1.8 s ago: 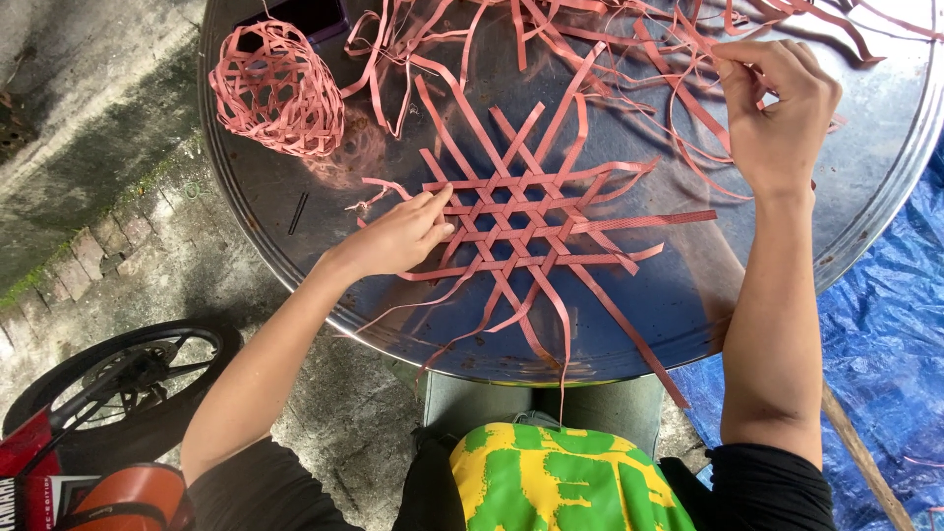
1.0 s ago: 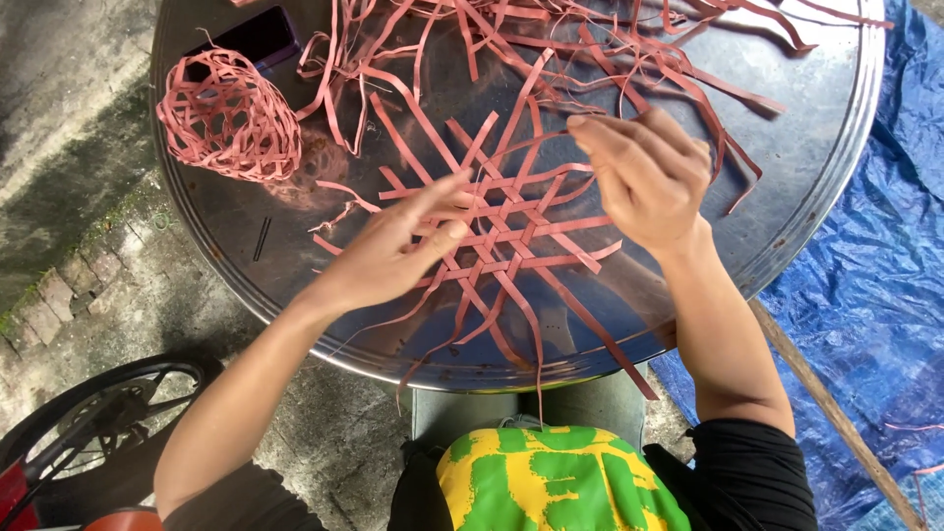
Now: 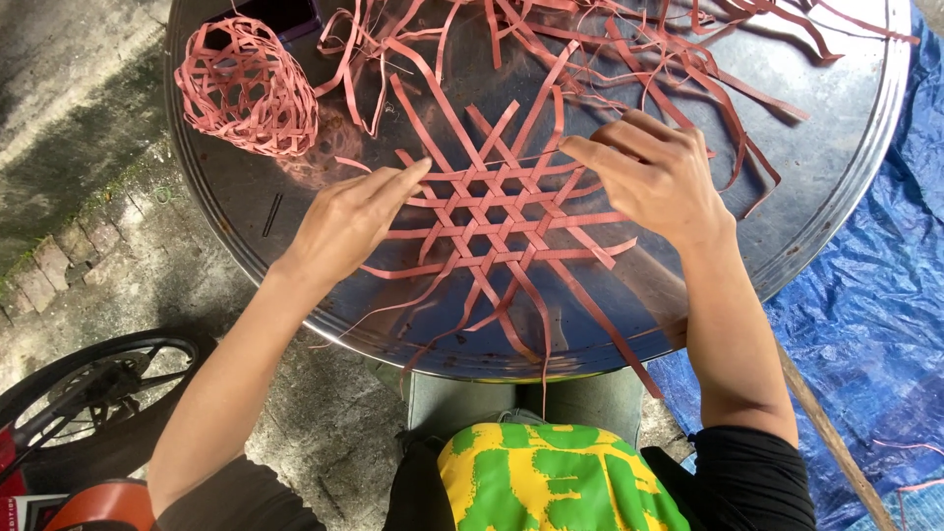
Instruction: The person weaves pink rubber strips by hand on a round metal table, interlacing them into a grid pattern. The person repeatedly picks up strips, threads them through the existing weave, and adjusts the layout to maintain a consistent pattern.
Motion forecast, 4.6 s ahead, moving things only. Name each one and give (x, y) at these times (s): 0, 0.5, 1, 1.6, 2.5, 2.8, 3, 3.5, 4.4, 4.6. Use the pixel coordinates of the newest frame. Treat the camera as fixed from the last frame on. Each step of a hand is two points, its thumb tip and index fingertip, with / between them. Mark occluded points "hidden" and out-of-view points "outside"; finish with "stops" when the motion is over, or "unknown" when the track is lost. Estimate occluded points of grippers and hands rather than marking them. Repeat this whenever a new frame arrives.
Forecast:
thin pink strip: (499, 161) (497, 162) (500, 154) (494, 154) (492, 144) (498, 140) (495, 159) (498, 143) (493, 157) (505, 158)
left hand: (396, 191)/(424, 167) (373, 193)/(419, 179) (421, 200)/(403, 209) (435, 188)/(418, 204) (435, 184)/(420, 198) (437, 181)/(422, 192) (466, 192)/(453, 201) (440, 145)/(416, 131) (451, 159)/(458, 166) (462, 167)/(478, 162)
right hand: (597, 138)/(569, 149) (596, 132)/(568, 150) (567, 154)/(569, 162) (565, 172)/(566, 181) (552, 169)/(553, 157) (551, 159)/(555, 133) (524, 190)/(518, 149) (548, 163)/(539, 161) (534, 165)/(524, 162) (552, 150)/(538, 142)

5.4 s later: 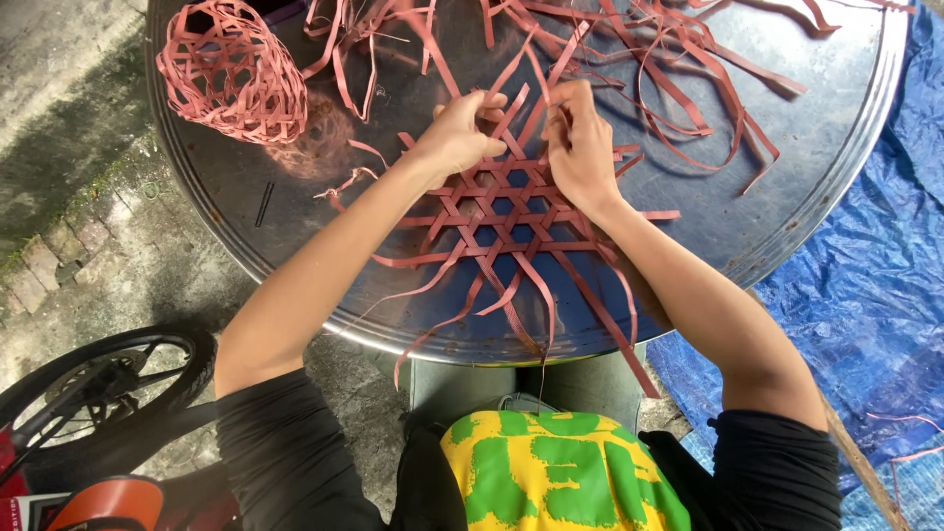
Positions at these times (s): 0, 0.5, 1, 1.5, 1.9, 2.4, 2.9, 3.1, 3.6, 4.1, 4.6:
flat pink woven lattice: (503, 207) (520, 208) (535, 207) (557, 209) (569, 211) (551, 207) (543, 204) (552, 204) (562, 202) (521, 206) (527, 213)
thin pink strip: (516, 159) hidden hidden hidden hidden hidden hidden hidden (562, 149) (540, 124) (527, 133)
left hand: (497, 145)/(504, 103) (508, 144)/(506, 142) (516, 146)/(520, 133) (520, 141)/(523, 124) (526, 140)/(529, 136) (516, 144)/(500, 115) (511, 148)/(504, 111) (519, 141)/(488, 89) (514, 223)/(526, 150) (497, 232)/(466, 172) (486, 155)/(496, 143)
right hand: (562, 119)/(555, 106) (571, 95)/(561, 98) (561, 134)/(549, 140) (550, 137)/(538, 133) (529, 119)/(519, 117) (551, 146)/(536, 116) (539, 145)/(533, 133) (549, 141)/(539, 107) (552, 156)/(572, 143) (539, 178)/(546, 141) (578, 142)/(551, 135)

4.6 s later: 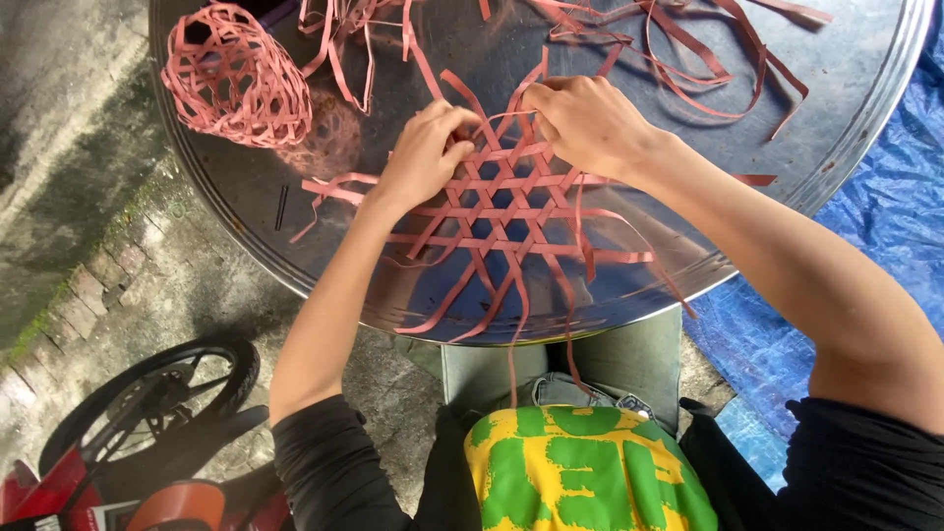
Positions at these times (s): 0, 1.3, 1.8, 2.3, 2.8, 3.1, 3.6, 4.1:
flat pink woven lattice: (503, 199) (502, 209) (506, 202) (501, 200) (510, 201) (517, 201) stops
left hand: (471, 142)/(480, 128) (469, 139)/(471, 135) (475, 155)/(476, 136) (462, 145)/(460, 136) (437, 134)/(430, 131) (491, 140)/(494, 134) (475, 126)/(486, 126) (479, 127)/(486, 129)
right hand: (564, 117)/(536, 113) (493, 180)/(465, 178) (505, 105)/(506, 107) (520, 143)/(524, 126) (512, 138)/(511, 127) (523, 127)/(514, 118) (539, 91)/(559, 114) (511, 125)/(508, 130)

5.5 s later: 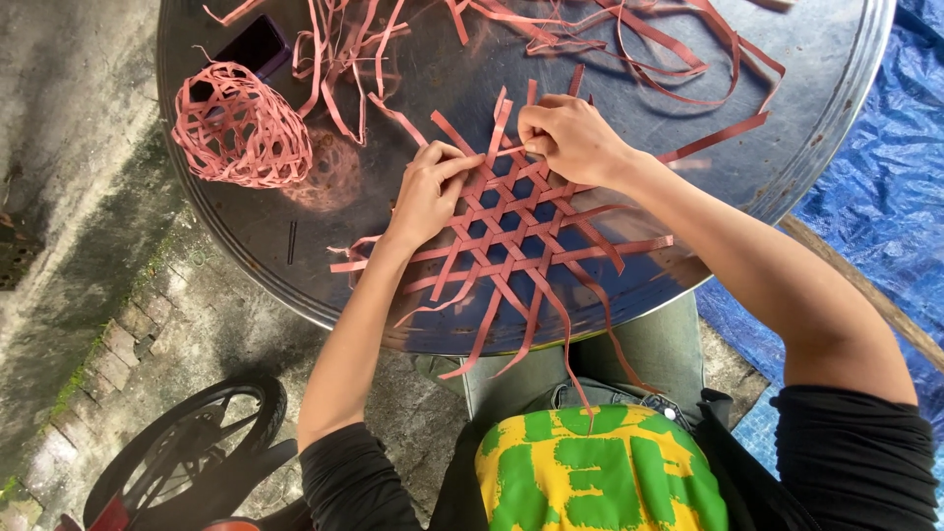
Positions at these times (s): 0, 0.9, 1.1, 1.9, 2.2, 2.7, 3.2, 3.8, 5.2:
flat pink woven lattice: (510, 221) (518, 229) (521, 229) (520, 225) (508, 223) (510, 212) (524, 204) (514, 209) (523, 216)
left hand: (462, 168)/(484, 160) (495, 157)/(493, 163) (493, 155)/(497, 154) (499, 158)/(513, 145) (474, 169)/(467, 157) (464, 161)/(464, 128) (454, 185)/(470, 166) (441, 164)/(450, 158) (468, 178)/(494, 112)
right hand: (546, 132)/(537, 146) (513, 144)/(506, 149) (510, 152)/(512, 151) (548, 121)/(542, 128) (543, 234)/(527, 194) (557, 192)/(537, 175) (512, 142)/(497, 170) (473, 156)/(484, 153) (513, 136)/(510, 139)

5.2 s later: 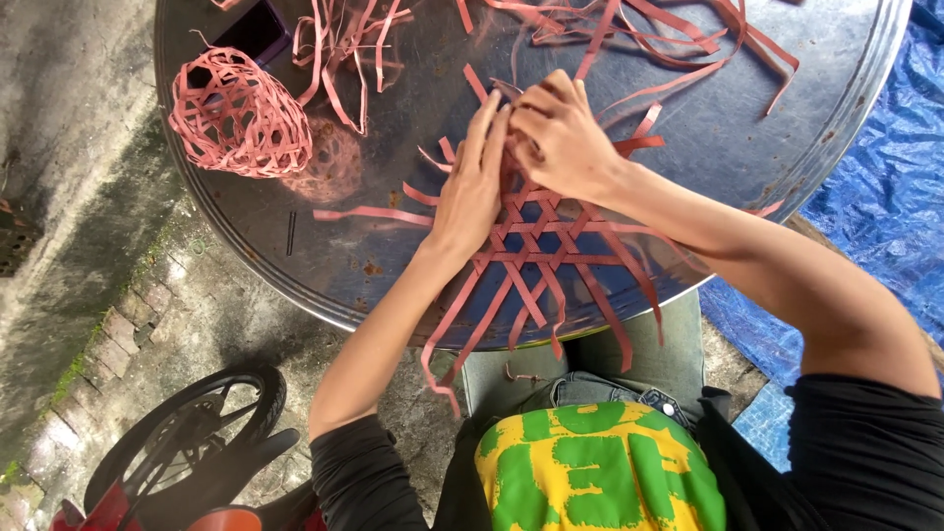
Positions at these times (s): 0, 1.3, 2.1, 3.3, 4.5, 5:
flat pink woven lattice: (531, 214) (533, 216) (513, 223) (517, 240) stops
left hand: (475, 174)/(504, 107) (488, 156)/(504, 142) (485, 147)/(501, 139) (494, 193)/(498, 167) (507, 160)/(503, 148) (505, 162)/(500, 152)
right hand: (524, 132)/(520, 135) (515, 109)/(519, 99) (519, 181)/(501, 178) (526, 169)/(513, 147) (530, 168)/(529, 133) (524, 171)/(515, 154)

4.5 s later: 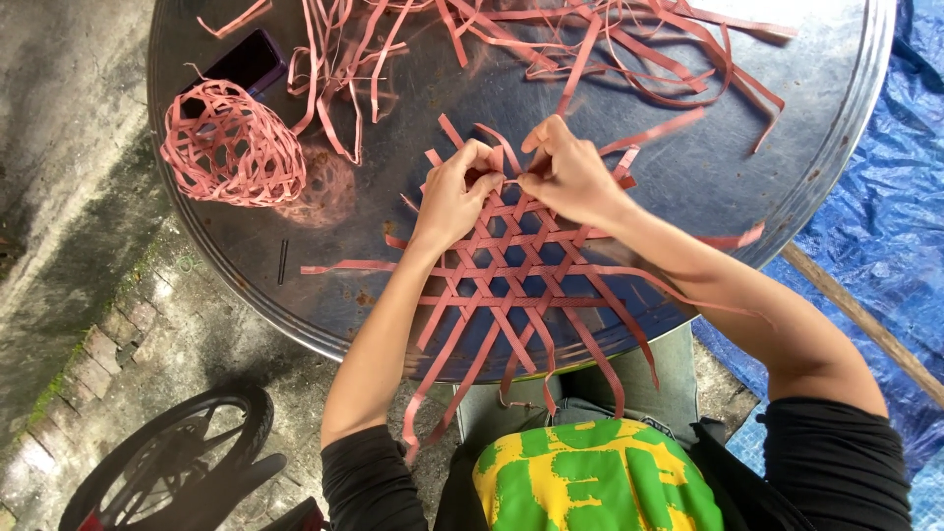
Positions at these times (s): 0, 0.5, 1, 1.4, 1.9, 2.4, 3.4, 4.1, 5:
flat pink woven lattice: (515, 257) (515, 258) (516, 254) (517, 252) (506, 247) (492, 235) (503, 226) stops
left hand: (503, 178)/(500, 168) (502, 181)/(496, 171) (498, 183)/(486, 157) (497, 178)/(446, 115) (491, 187)/(494, 167) (443, 161)/(457, 156) (457, 142)/(468, 147) (473, 150)/(479, 148) (490, 166)/(470, 152)
right hand: (526, 187)/(525, 153) (521, 190)/(511, 173) (528, 174)/(536, 139) (521, 172)/(521, 150) (537, 148)/(537, 128) (529, 197)/(487, 202) (476, 75)/(488, 54) (519, 141)/(501, 109) (511, 150)/(507, 150)

